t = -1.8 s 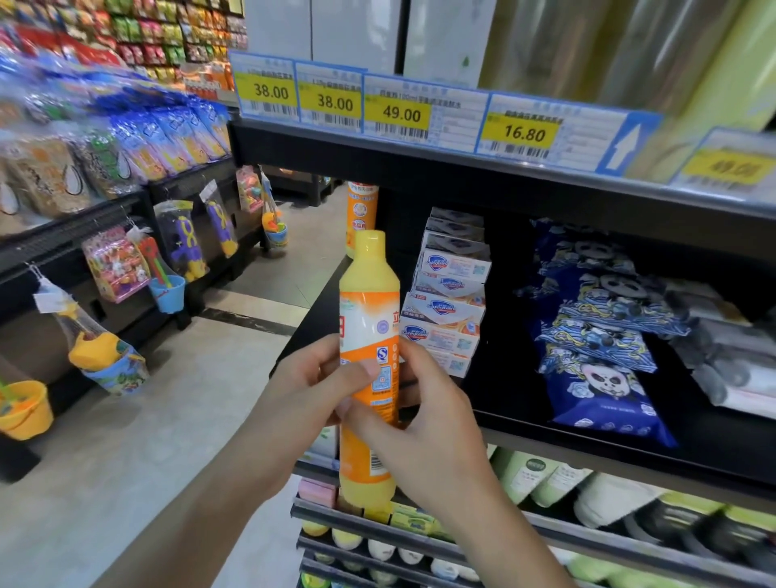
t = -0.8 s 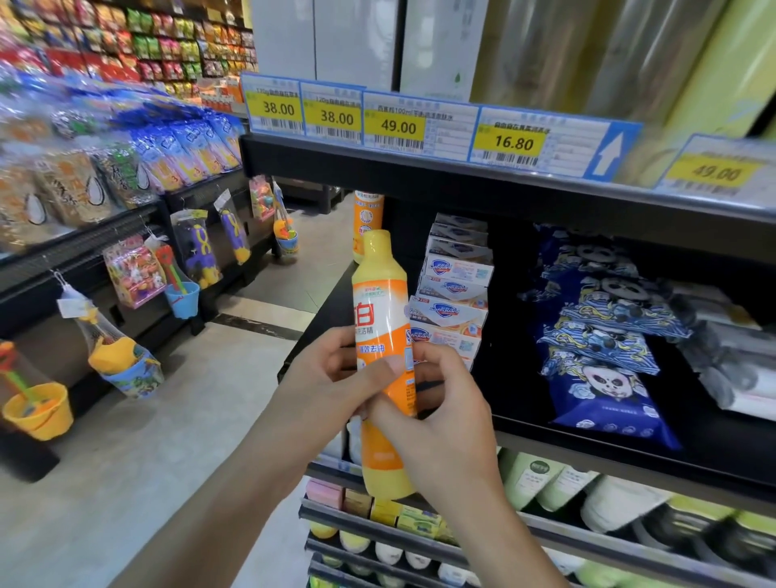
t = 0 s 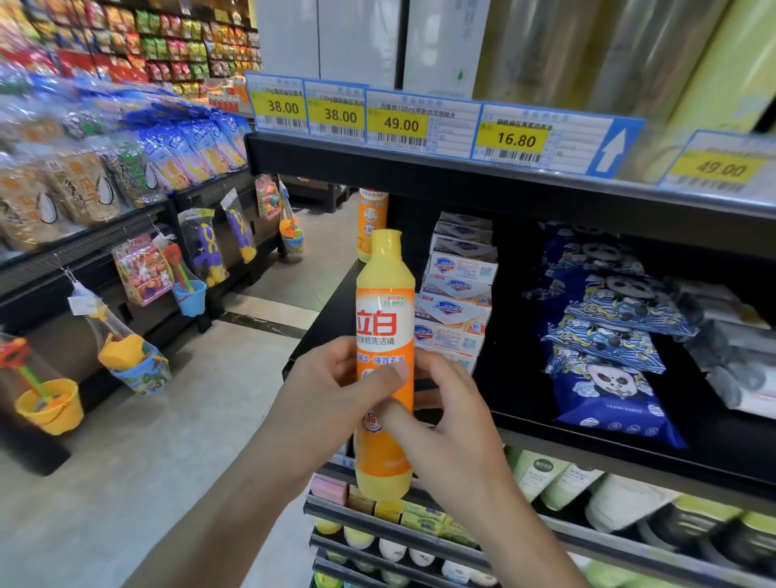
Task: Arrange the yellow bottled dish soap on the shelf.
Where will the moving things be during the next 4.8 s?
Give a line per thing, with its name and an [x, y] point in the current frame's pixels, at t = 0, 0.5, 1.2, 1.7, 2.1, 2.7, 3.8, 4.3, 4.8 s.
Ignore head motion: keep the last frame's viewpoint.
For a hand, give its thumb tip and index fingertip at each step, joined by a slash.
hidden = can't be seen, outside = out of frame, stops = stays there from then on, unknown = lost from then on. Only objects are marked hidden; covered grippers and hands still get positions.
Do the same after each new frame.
yellow dish soap bottle with orange label: [384, 365] [386, 371] [391, 371] [395, 373] [398, 382] [395, 384] [395, 377] stops
left hand: [402, 365]/[396, 341] [411, 370]/[392, 347] [379, 355]/[386, 346] [377, 362]/[394, 357] [390, 372]/[396, 360] [407, 372]/[382, 353] [399, 362]/[409, 355] unknown
right hand: [372, 394]/[388, 346] [358, 415]/[413, 331] [363, 406]/[393, 344] [385, 408]/[415, 346] [391, 407]/[408, 350] [359, 417]/[406, 341] [388, 407]/[395, 342] [363, 403]/[410, 336] [370, 403]/[404, 342]

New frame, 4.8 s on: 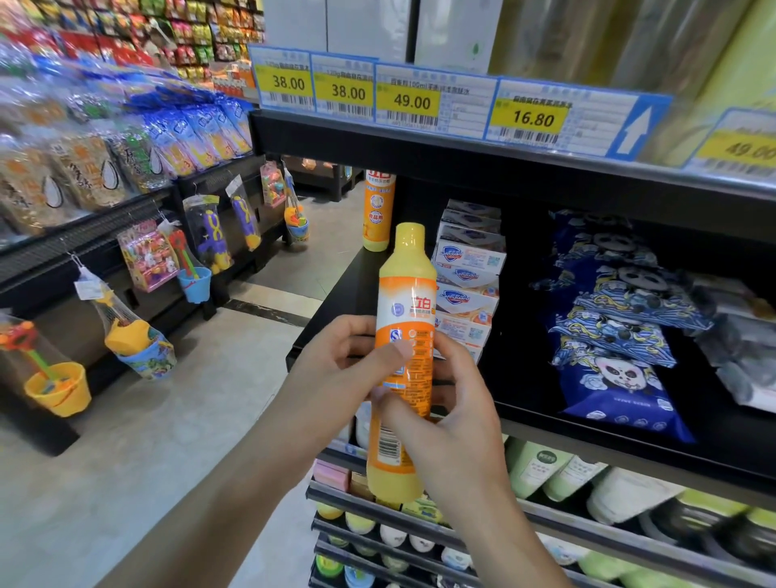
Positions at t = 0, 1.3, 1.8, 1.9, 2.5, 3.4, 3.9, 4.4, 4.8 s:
yellow dish soap bottle with orange label: [403, 363] [348, 320] [430, 310] [468, 315] [536, 298] [546, 293] stops
yellow dish soap bottle with orange label: [378, 206] [378, 206] [378, 206] [378, 206] [378, 206] [378, 206] [372, 215] [366, 225] [358, 254]
left hand: [421, 352]/[403, 335] [342, 308]/[351, 303] [337, 296]/[346, 286] [350, 297]/[360, 286] [385, 347]/[380, 316] [357, 345]/[356, 304] [357, 325]/[359, 292] [352, 324]/[341, 280] [287, 296]/[308, 287]
right hand: [374, 391]/[410, 330] [330, 344]/[355, 302] [409, 330]/[440, 295] [452, 336]/[479, 298] [504, 328]/[563, 287] [342, 240]/[366, 208] unknown

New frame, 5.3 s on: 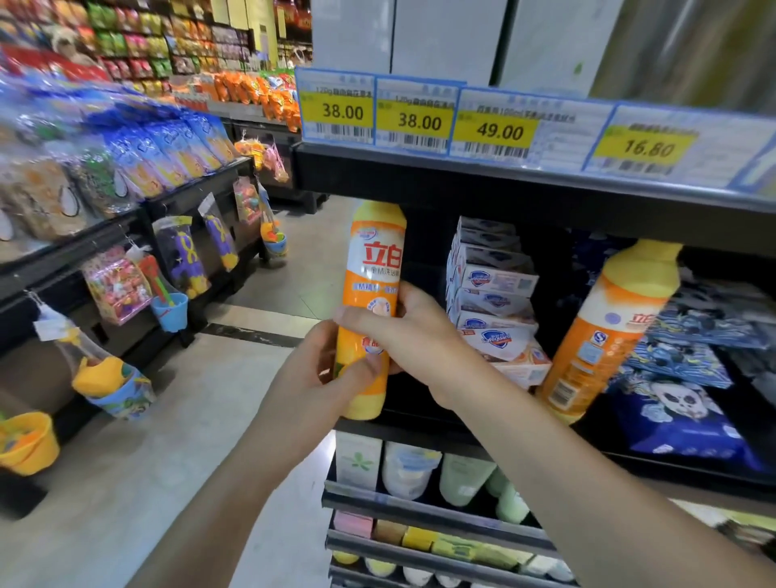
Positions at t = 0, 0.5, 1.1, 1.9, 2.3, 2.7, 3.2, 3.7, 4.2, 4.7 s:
yellow dish soap bottle with orange label: [370, 303] [425, 377] [479, 407] [496, 414] [504, 415] [510, 422] [510, 416] [500, 421] [486, 426] [487, 425]
left hand: [387, 353]/[369, 322] [424, 423]/[425, 383] [490, 452]/[457, 394] [476, 448]/[474, 418] [494, 458]/[472, 412] [517, 477]/[471, 415] [523, 467]/[472, 413] [503, 473]/[485, 420] [489, 462]/[465, 420] [492, 469]/[456, 418]
right hand: [334, 312]/[353, 294] [390, 385]/[403, 370] [465, 416]/[457, 395] [480, 418]/[475, 399] [494, 421]/[505, 375] [475, 423]/[498, 384] [479, 413]/[499, 373] [473, 426]/[479, 385] [482, 441]/[496, 368] [448, 427]/[495, 377]

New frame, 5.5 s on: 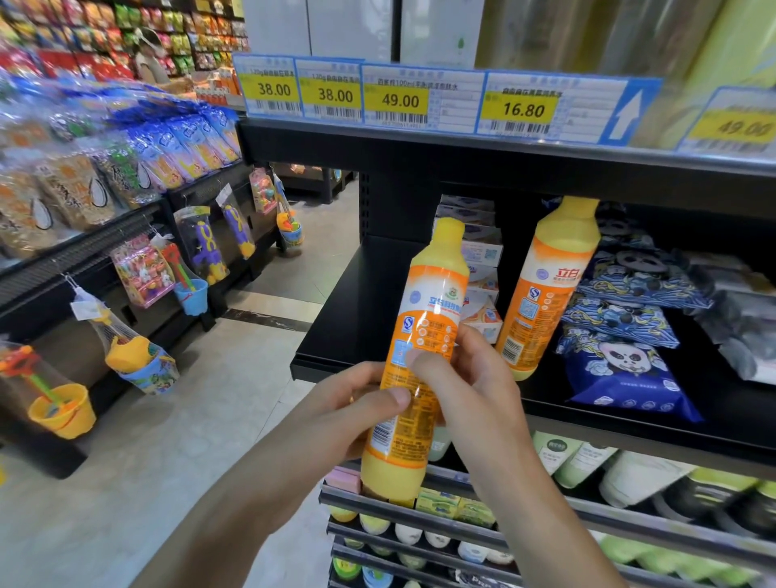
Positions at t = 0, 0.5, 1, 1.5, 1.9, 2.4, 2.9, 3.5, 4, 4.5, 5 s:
yellow dish soap bottle with orange label: [547, 289] [547, 289] [547, 289] [547, 289] [547, 289] [547, 289] [547, 289] [547, 289] [547, 289] [546, 289] [541, 311]
yellow dish soap bottle with orange label: [420, 358] [418, 359] [413, 365] [422, 368] [430, 363] [427, 373] [431, 370] [428, 368] [429, 382] [371, 323] [350, 261]
left hand: [406, 393]/[419, 379] [411, 386]/[419, 374] [419, 403]/[402, 375] [440, 404]/[417, 357] [421, 392]/[425, 365] [428, 397]/[427, 369] [450, 399]/[419, 363] [454, 395]/[419, 348] [455, 420]/[447, 373] [395, 348]/[378, 317] [370, 259]/[355, 250]
right hand: [408, 356]/[411, 337] [416, 351]/[426, 317] [392, 362]/[433, 309] [403, 369]/[436, 322] [422, 369]/[430, 324] [422, 370]/[435, 322] [410, 365]/[430, 325] [414, 360]/[437, 320] [422, 380]/[425, 342] [508, 310]/[575, 273] [501, 311]/[527, 290]

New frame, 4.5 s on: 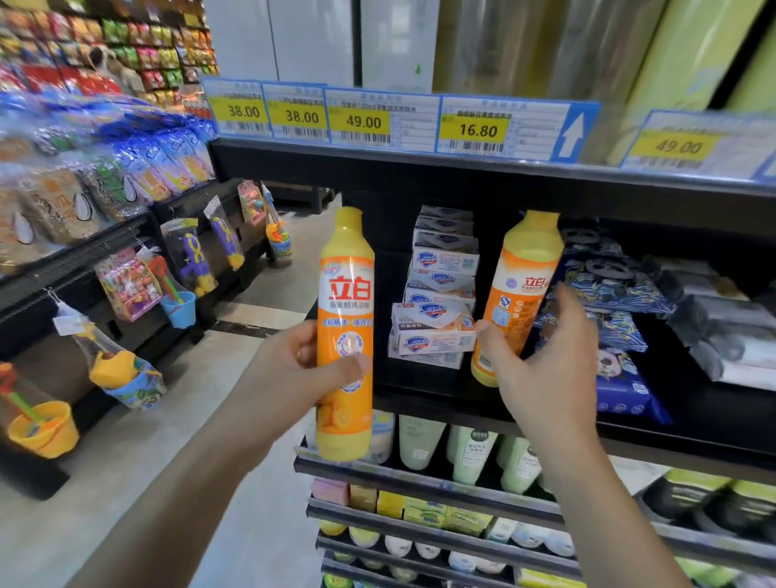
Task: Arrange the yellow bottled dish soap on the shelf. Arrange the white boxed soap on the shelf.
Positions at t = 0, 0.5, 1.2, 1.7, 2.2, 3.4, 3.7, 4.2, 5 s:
yellow dish soap bottle with orange label: [517, 298] [510, 320] [340, 260] [349, 245] [342, 244] [346, 239] stops
yellow dish soap bottle with orange label: [346, 335] [328, 275] [337, 237] [352, 225] [346, 230] [368, 229] stops
white Safeguard soap box: [433, 329] [433, 329] [433, 329] [433, 329] [433, 329] [433, 329] [454, 293] [395, 288] [402, 306]
left hand: [369, 359]/[354, 328] [347, 271]/[334, 263] [352, 233]/[347, 227] [360, 229]/[361, 231] [352, 240]/[358, 231] [396, 371]/[376, 333] [397, 368]/[382, 327] [389, 365]/[379, 306] [384, 377]/[384, 316]
right hand: [481, 320]/[544, 283] [474, 320]/[498, 300] [313, 253]/[349, 227] [327, 245]/[363, 221] [333, 246]/[366, 225] [432, 368]/[460, 307] [441, 356]/[461, 314] [415, 378]/[450, 320] [435, 387]/[447, 326]

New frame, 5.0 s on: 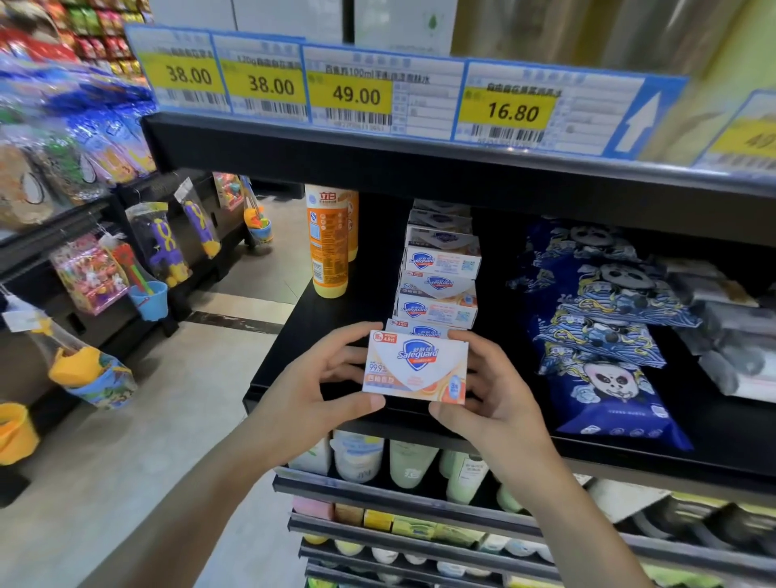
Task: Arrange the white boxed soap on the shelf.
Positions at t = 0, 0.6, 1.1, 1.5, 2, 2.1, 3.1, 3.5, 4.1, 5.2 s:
left hand: [374, 400]/[375, 329] [377, 396]/[374, 330] [379, 391]/[376, 337] [381, 387]/[378, 344] [378, 368]/[377, 340] [380, 366]/[375, 333] [375, 384]/[378, 347] [374, 375]/[381, 362] [360, 352]/[377, 363] [385, 396]/[378, 330]
right hand: [432, 409]/[447, 341] [437, 407]/[454, 334] [439, 406]/[450, 340] [434, 402]/[442, 343] [435, 393]/[444, 345] [441, 390]/[446, 340] [439, 383]/[441, 343] [431, 406]/[456, 329] stops

